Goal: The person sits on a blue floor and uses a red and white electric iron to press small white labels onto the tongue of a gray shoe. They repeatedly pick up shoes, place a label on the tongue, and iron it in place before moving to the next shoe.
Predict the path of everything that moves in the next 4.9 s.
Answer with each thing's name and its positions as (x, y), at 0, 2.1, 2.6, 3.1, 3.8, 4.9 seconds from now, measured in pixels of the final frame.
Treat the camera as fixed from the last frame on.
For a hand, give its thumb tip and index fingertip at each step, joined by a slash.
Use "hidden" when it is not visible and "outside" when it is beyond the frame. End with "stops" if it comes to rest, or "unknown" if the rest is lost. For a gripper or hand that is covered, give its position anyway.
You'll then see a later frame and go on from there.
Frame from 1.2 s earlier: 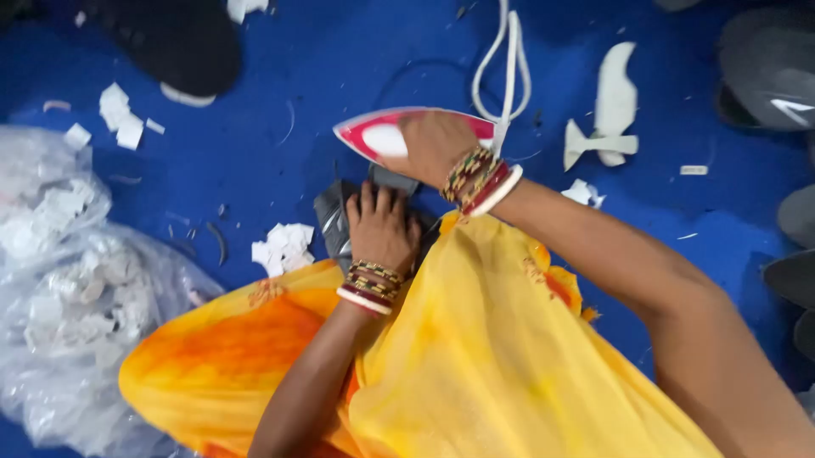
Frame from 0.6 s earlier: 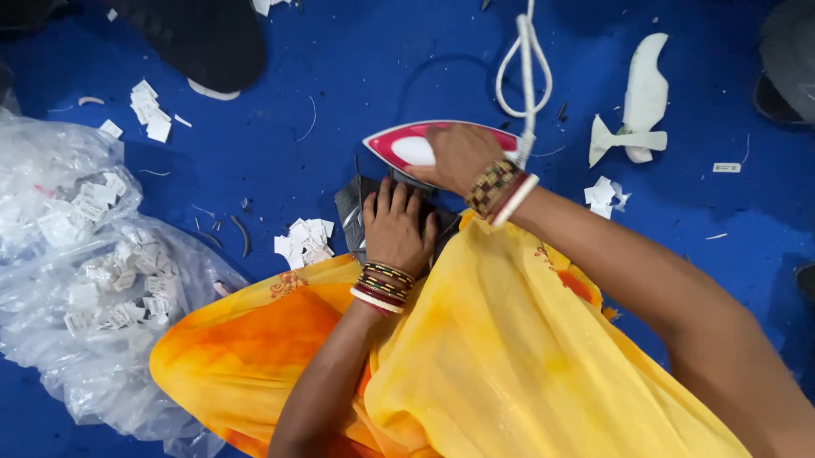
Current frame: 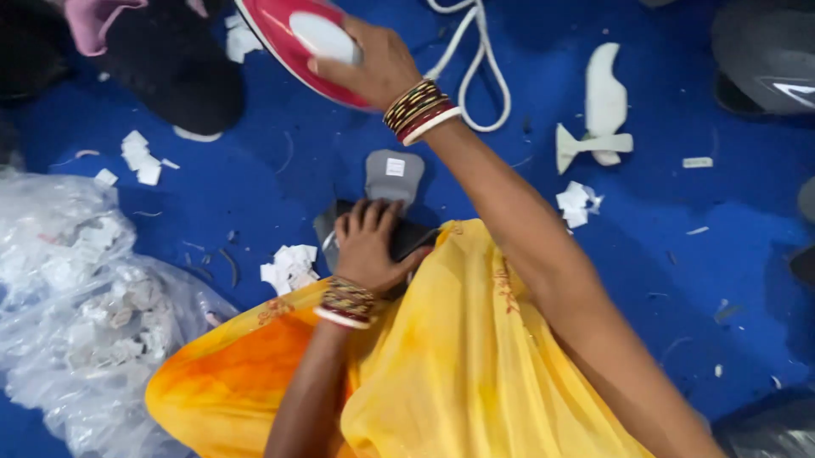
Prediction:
red and white electric iron: (318, 45) (351, 95) stops
stack of gray shoe uppers: hidden hidden hidden hidden (799, 66) (571, 92)
right hand: (313, 80)/(336, 53) outside outside outside (662, 149)/(749, 106) (375, 242)/(365, 209)

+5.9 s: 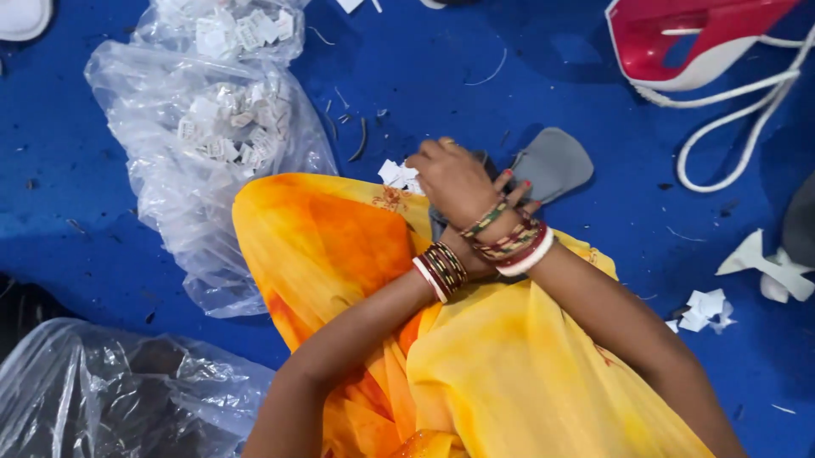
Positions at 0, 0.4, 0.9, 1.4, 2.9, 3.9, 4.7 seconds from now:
red and white electric iron: (694, 38) (694, 38) (694, 38) (694, 38) (611, 128) (583, 155) (666, 14)
gray shoe upper: (509, 191) (511, 193) (492, 204) (494, 202) (498, 195) (491, 200) (560, 209)
small white label: hidden (419, 165) (546, 169) (562, 164) (568, 152) hidden (613, 168)
left hand: (487, 201)/(525, 185) (524, 244)/(533, 197) (525, 243)/(533, 190) (531, 235)/(545, 175) (539, 232)/(534, 193) (539, 234)/(534, 197) (552, 203)/(570, 192)
right hand: (430, 177)/(418, 166) (426, 161)/(422, 154) (550, 163)/(544, 155) (568, 160)/(561, 153) (567, 123)/(619, 115) (541, 154)/(591, 149) (643, 121)/(711, 102)

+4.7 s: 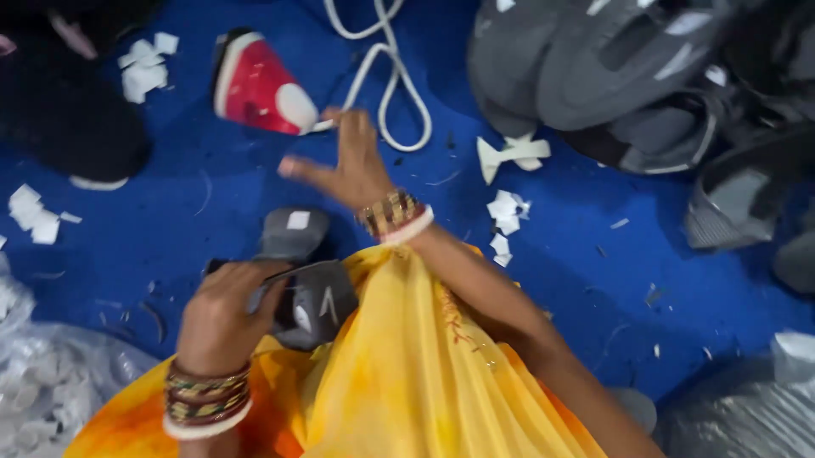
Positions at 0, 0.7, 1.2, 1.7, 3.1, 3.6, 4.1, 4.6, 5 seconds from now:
gray shoe upper: (741, 193) (741, 193) (708, 163) (328, 289) (67, 381) outside (8, 376) (197, 321) (250, 297)
small white label: hidden hidden hidden hidden hidden hidden (110, 97) (226, 198) (299, 215)
left hand: (280, 285)/(282, 267) (240, 295)/(221, 261) (292, 298)/(293, 271) (302, 333)/(251, 267) (344, 272)/(327, 245) (320, 270)/(289, 230) (315, 274)/(286, 232) (326, 257)/(311, 230) (321, 267)/(295, 238)
right hand: (286, 173)/(319, 120) outside (723, 200)/(751, 179) (453, 291)/(426, 270) (14, 267)/outside (101, 88)/(100, 88) (114, 93)/(109, 88) (231, 189)/(224, 185) (296, 213)/(285, 212)

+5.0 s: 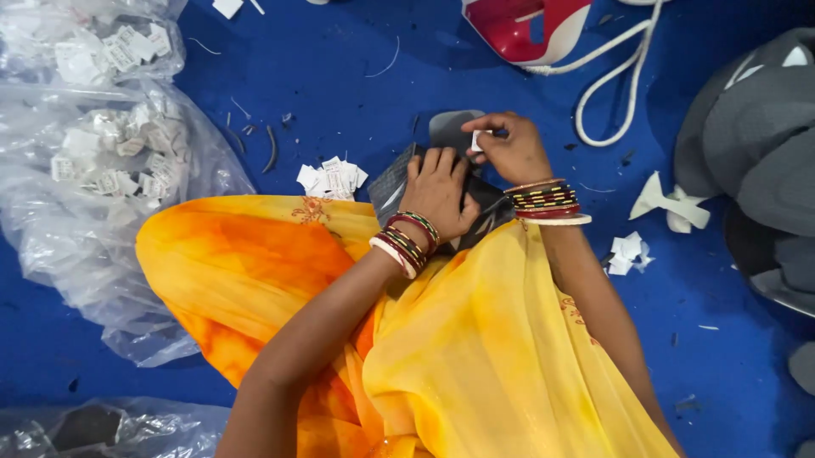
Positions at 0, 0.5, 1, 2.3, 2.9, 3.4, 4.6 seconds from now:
red and white electric iron: (528, 28) (528, 28) (528, 28) (485, 131) (479, 137) (518, 17) (544, 66)
gray shoe upper: (439, 188) (442, 191) (440, 186) (437, 194) (437, 203) (439, 210) hidden
small white label: (480, 140) (468, 135) (467, 128) hidden hidden (462, 149) hidden
left hand: (468, 201)/(463, 158) (473, 207)/(465, 173) (474, 209)/(467, 172) (468, 222)/(483, 192) (471, 227)/(484, 195) (449, 241)/(471, 191) (460, 188)/(475, 173)
right hand: (479, 137)/(468, 128) (475, 130)/(470, 124) (479, 119)/(485, 112) (450, 151)/(485, 128) (447, 142)/(480, 120) (526, 32)/outside outside/(810, 248)

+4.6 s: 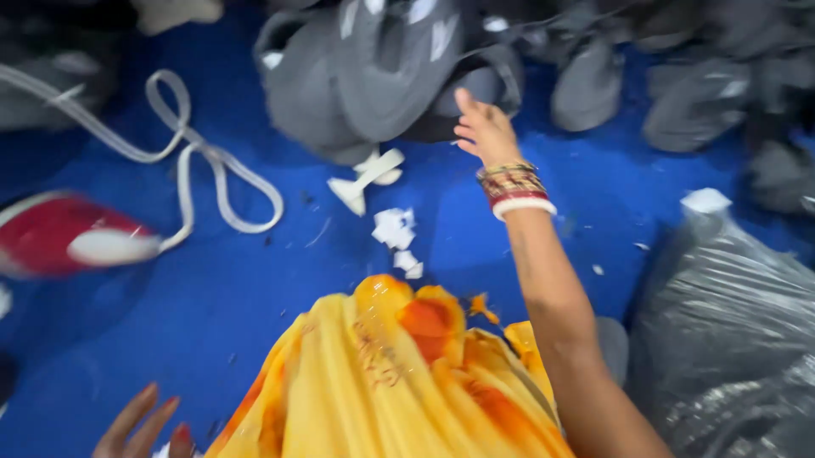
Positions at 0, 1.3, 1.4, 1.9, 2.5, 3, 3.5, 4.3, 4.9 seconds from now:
red and white electric iron: (70, 235) (70, 235) (70, 235) (70, 235) (70, 235) (70, 235) (70, 235) (191, 308) (218, 315)
gray shoe upper: (474, 92) (213, 457) (190, 434) (237, 361) (228, 372) (227, 380) (225, 386) (232, 384) (239, 381)
small white label: hidden hidden hidden (437, 294) (354, 292) (230, 317) (218, 318) (222, 318) hidden
left hand: (190, 409)/(179, 396) outside (218, 451)/(155, 417) (272, 357)/(250, 321) (263, 367)/(232, 332) (271, 370)/(225, 333) (277, 369)/(216, 328) (282, 364)/(224, 325) (266, 364)/(236, 339)
right hand: (479, 89)/(477, 105) (249, 432)/(207, 435) (234, 375)/(182, 390) (442, 289)/(441, 279) (350, 287)/(344, 283) (217, 316)/(210, 319) (210, 317)/(194, 316) (188, 315)/(201, 272) (200, 320)/(215, 276)

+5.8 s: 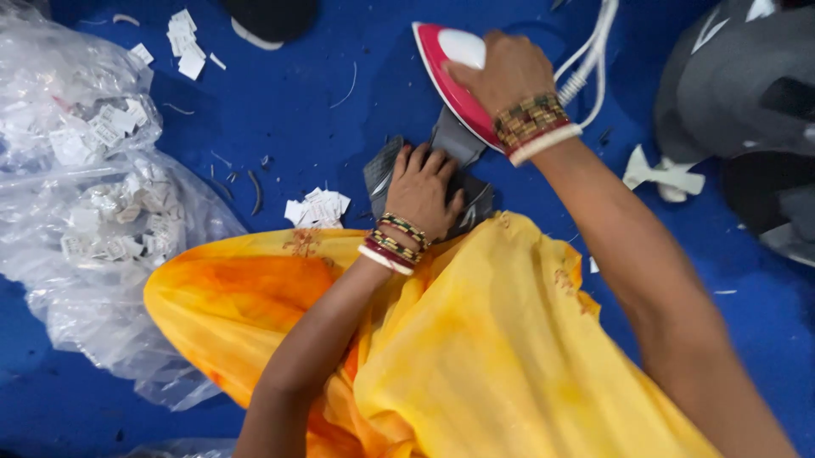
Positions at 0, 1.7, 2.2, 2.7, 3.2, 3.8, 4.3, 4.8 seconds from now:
red and white electric iron: (469, 79) (485, 0) stops
gray shoe upper: (772, 204) (814, 207) (423, 197) (390, 165) (403, 161) (377, 171) (372, 175) (369, 181)
small white label: (600, 260) (600, 260) (600, 260) (600, 260) (602, 257) (452, 140) (419, 118) (418, 120)
left hand: (460, 195)/(452, 162) (473, 209)/(494, 186) (391, 221)/(382, 178) (417, 169)/(438, 137) (415, 172)/(431, 140) (405, 181)/(412, 145) (414, 183)/(415, 125) (414, 178)/(414, 128)
right hand: (446, 65)/(491, 50) outside (468, 218)/(435, 137) (516, 160)/(510, 133) (613, 264)/(615, 256) (460, 135)/(454, 130) (425, 114)/(426, 107) (432, 111)/(432, 103)

